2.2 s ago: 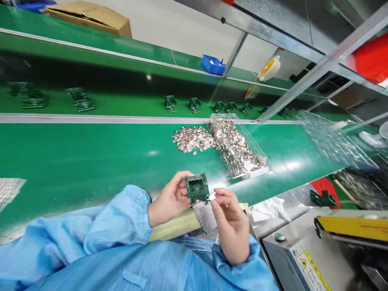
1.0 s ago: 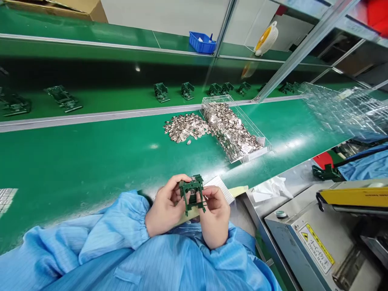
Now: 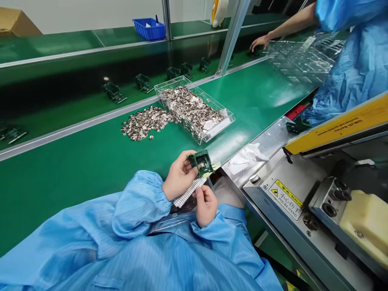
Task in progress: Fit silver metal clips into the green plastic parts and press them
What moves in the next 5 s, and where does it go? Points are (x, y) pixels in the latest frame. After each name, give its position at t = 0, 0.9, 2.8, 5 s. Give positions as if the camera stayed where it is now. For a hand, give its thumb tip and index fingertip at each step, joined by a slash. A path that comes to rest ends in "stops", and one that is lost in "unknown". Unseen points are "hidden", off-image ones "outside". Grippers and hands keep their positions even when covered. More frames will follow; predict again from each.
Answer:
green plastic part: (201, 163) (201, 162) outside hidden
green plastic part: hidden hidden outside (92, 94)
silver metal clip: (195, 197) (190, 203) hidden hidden
left hand: (203, 168)/(198, 156) (200, 169)/(198, 156) outside (91, 97)/(79, 88)
right hand: (198, 187)/(194, 195) (188, 201)/(190, 209) unknown

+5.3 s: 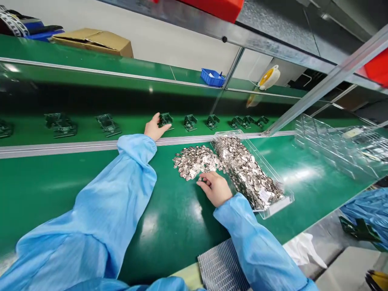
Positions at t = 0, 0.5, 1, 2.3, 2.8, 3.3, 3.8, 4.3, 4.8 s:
green plastic part: (165, 120) (173, 122) stops
green plastic part: (108, 124) (108, 124) (192, 199) (209, 252) (212, 264) (231, 245) (233, 239) (232, 241) (238, 252)
silver metal clip: hidden hidden (244, 255) hidden hidden outside (235, 285) outside hidden
left hand: (169, 127)/(160, 115) (123, 135)/(92, 113) (200, 217)/(190, 189) (215, 258)/(217, 240) (220, 273)/(222, 254) (256, 275)/(244, 247) (249, 262)/(246, 239) (246, 259)/(243, 238) (243, 267)/(249, 249)
right hand: (200, 182)/(199, 180) (212, 192)/(208, 194) (249, 258)/(247, 257) (224, 260)/(223, 261) (231, 277)/(232, 281) outside (238, 288)/outside outside (252, 268)/(250, 270)

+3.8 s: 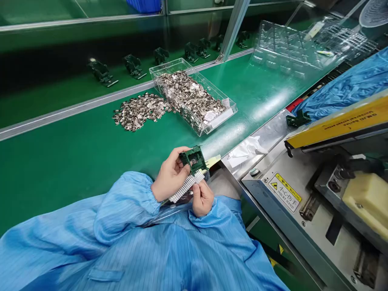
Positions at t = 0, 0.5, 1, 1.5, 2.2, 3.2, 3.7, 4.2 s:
green plastic part: hidden hidden hidden outside outside (250, 200) (249, 198) (68, 83)
green plastic part: (194, 160) (194, 162) (202, 167) (202, 170) outside (380, 231) hidden hidden
silver metal clip: (195, 185) (204, 185) hidden hidden hidden hidden hidden hidden
left hand: (193, 165)/(191, 151) (190, 163)/(189, 151) (189, 169)/(192, 156) (192, 175)/(198, 162) outside (243, 208)/(259, 190) (239, 211)/(263, 191) (79, 87)/(49, 74)
right hand: (195, 185)/(190, 192) (204, 186)/(201, 186) (194, 166)/(195, 169) (201, 187)/(218, 155) outside outside unknown

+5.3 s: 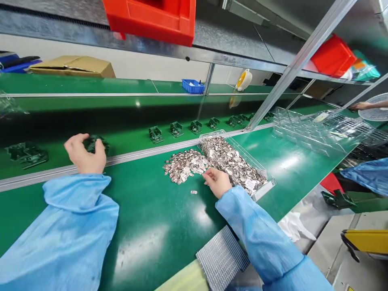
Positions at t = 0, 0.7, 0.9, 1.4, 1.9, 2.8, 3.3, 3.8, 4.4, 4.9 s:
green plastic part: (96, 145) (156, 213) (161, 218) (219, 259) (222, 267) (231, 290) (251, 236) (251, 234) (247, 237) (255, 250)
silver metal clip: hidden (229, 253) (224, 264) hidden hidden hidden (238, 270) (235, 267) (266, 273) hidden
left hand: (103, 143)/(90, 136) (156, 234)/(146, 194) (165, 229)/(162, 201) (223, 276)/(220, 240) (218, 271)/(218, 247) outside/(225, 266) (245, 241)/(244, 222) (243, 239)/(244, 222) (243, 244)/(241, 223) (246, 252)/(252, 236)
right hand: (203, 174)/(204, 178) (234, 256)/(228, 250) (229, 264)/(227, 268) (228, 273)/(226, 274) (225, 265)/(224, 272) (237, 290)/outside (240, 270)/(233, 273) (236, 270)/(228, 278) (270, 279)/(265, 275) (255, 251)/(253, 253)

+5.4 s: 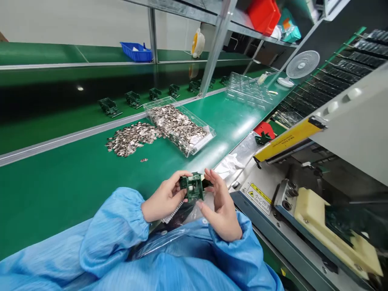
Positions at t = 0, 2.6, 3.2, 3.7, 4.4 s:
green plastic part: (346, 226) (71, 114) (92, 111) stops
green plastic part: outside outside outside outside (69, 188)
left hand: (189, 191)/(192, 179) (76, 116)/(51, 106) outside outside (106, 205)/(82, 172)
right hand: (196, 199)/(207, 171) (192, 170)/(189, 163) (153, 137)/(155, 140) (156, 143)/(157, 143) (159, 147)/(159, 148)

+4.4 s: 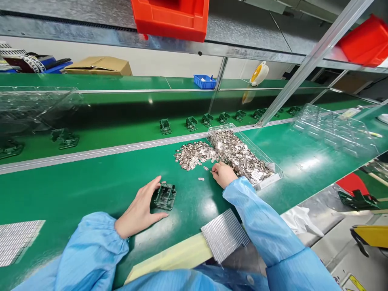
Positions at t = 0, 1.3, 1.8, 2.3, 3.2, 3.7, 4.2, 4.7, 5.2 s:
green plastic part: (164, 196) (231, 226) (230, 231) (228, 233) (224, 220) (212, 196) (211, 192) (248, 222) (246, 220)
silver metal clip: (211, 171) hidden hidden hidden (263, 249) (277, 253) (258, 247) (241, 243) (240, 245)
left hand: (166, 212)/(161, 178) (232, 239)/(227, 214) (226, 232)/(226, 219) (225, 235)/(228, 221) (224, 222)/(218, 209) (218, 199)/(207, 187) (215, 198)/(204, 185) (248, 227)/(242, 209) (244, 224)/(242, 208)
right hand: (214, 172)/(213, 172) (239, 236)/(237, 237) (233, 232)/(233, 238) (233, 235)/(237, 239) (270, 255)/(266, 253) (281, 253)/(279, 252) (264, 257)/(251, 254) (244, 243)/(236, 245) (241, 248)/(234, 255)

